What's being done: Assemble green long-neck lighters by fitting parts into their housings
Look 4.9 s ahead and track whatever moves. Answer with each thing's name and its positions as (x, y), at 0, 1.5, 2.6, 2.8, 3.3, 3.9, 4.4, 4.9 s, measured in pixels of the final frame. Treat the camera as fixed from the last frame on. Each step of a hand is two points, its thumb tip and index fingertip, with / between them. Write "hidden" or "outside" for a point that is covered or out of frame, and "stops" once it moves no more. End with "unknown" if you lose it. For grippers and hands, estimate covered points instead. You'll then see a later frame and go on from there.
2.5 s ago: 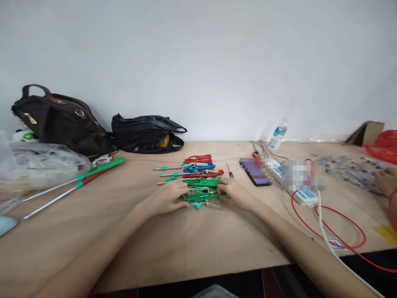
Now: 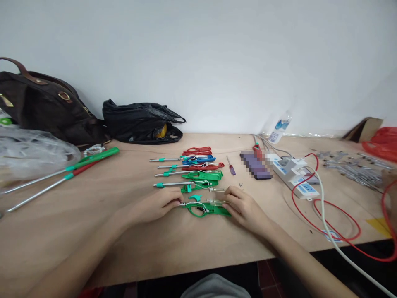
left hand: (180, 201)/(180, 209) (179, 199)/(185, 207) (179, 207)/(183, 212) (196, 205)/(199, 203) (211, 206)/(210, 207) (213, 208)/(210, 207) (199, 204)/(198, 204) (185, 210)/(192, 206)
right hand: (224, 205)/(221, 207) (226, 204)/(223, 206) (228, 201)/(221, 201) (228, 201)/(220, 199) (228, 201)/(221, 200) (228, 201)/(224, 204) (228, 203)/(223, 206) (228, 202)/(225, 207)

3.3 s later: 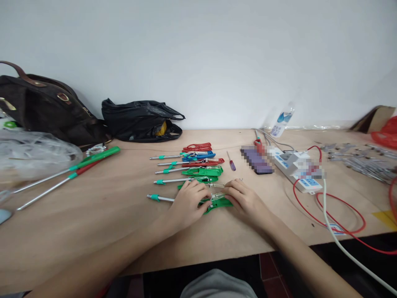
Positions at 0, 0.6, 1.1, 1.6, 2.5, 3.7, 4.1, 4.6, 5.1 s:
metal lighter neck with teal collar and wired tank: (176, 201) (177, 200) (185, 201) (185, 200) (185, 206) (184, 203) stops
left hand: (211, 202)/(209, 202) (212, 203)/(209, 202) (198, 200)/(197, 200) (184, 206)/(191, 202) (182, 204)/(187, 210) (185, 205)/(190, 207) (185, 203)/(187, 204) (183, 198)/(187, 202) (184, 199)/(185, 207)
right hand: (227, 196)/(220, 195) (227, 196)/(223, 199) (227, 198)/(223, 201) (227, 197)/(225, 202) (229, 199)/(222, 203) stops

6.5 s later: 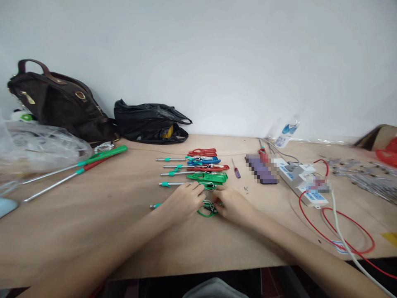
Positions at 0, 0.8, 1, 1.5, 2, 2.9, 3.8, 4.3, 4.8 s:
left hand: (203, 200)/(198, 202) (200, 201)/(199, 206) (199, 201)/(199, 206) (202, 200)/(199, 207) (203, 204)/(200, 207) (200, 199)/(200, 205) (197, 206)/(204, 208) (199, 207)/(201, 207) (199, 210)/(203, 210)

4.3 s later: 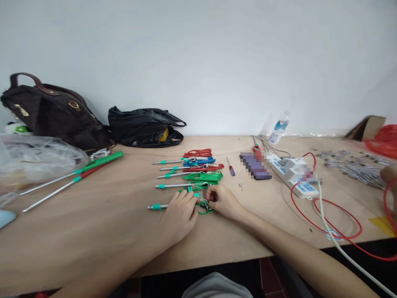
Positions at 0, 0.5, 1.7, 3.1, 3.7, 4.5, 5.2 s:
small teal lighter trigger: (197, 195) (197, 195) (197, 195) hidden (200, 204) stops
left hand: (195, 206)/(197, 207) (195, 210)/(199, 209) (199, 214)/(203, 209) (196, 194)/(196, 199) (201, 202)/(201, 205) (202, 201)/(204, 204) (203, 202)/(205, 205)

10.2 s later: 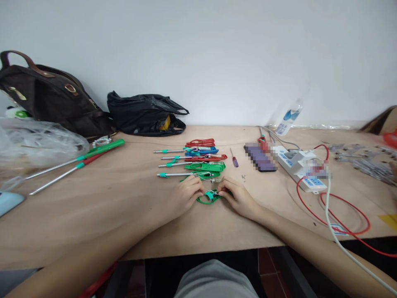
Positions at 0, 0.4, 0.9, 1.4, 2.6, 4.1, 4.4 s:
left hand: (203, 190)/(203, 197) (205, 194)/(204, 200) (208, 197)/(203, 203) (210, 195)/(206, 197) (198, 200)/(198, 201) (189, 192)/(199, 197) (188, 193)/(197, 198)
right hand: (221, 192)/(220, 196) (221, 193)/(221, 199) (221, 193)/(220, 199) (220, 193)/(218, 201) (213, 193)/(212, 193) stops

